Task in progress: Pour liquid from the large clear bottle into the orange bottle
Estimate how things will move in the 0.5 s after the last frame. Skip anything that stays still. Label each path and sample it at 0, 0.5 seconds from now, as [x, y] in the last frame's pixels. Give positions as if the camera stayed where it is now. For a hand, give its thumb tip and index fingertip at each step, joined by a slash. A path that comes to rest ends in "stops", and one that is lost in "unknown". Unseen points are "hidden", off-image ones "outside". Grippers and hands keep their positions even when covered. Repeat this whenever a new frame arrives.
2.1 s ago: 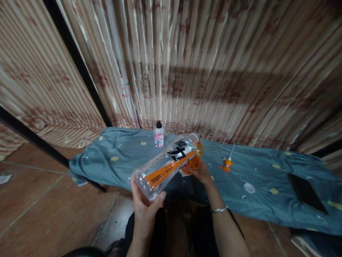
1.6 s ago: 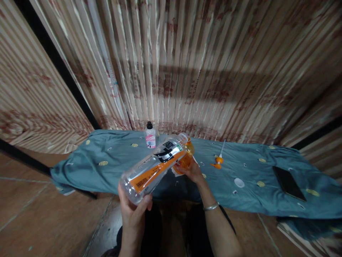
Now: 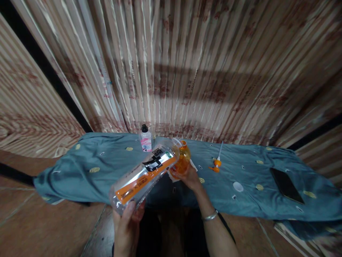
left hand: [135, 194]/[126, 181] [140, 199]/[120, 188]

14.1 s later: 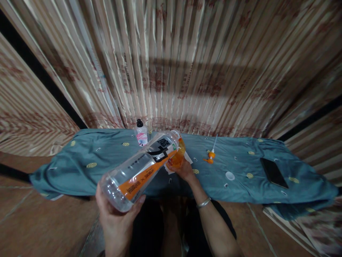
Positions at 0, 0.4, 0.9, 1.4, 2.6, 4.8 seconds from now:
left hand: [144, 189]/[106, 175] [142, 193]/[108, 177] [143, 190]/[109, 176] [144, 189]/[109, 177] [139, 193]/[110, 172] [143, 189]/[115, 175]

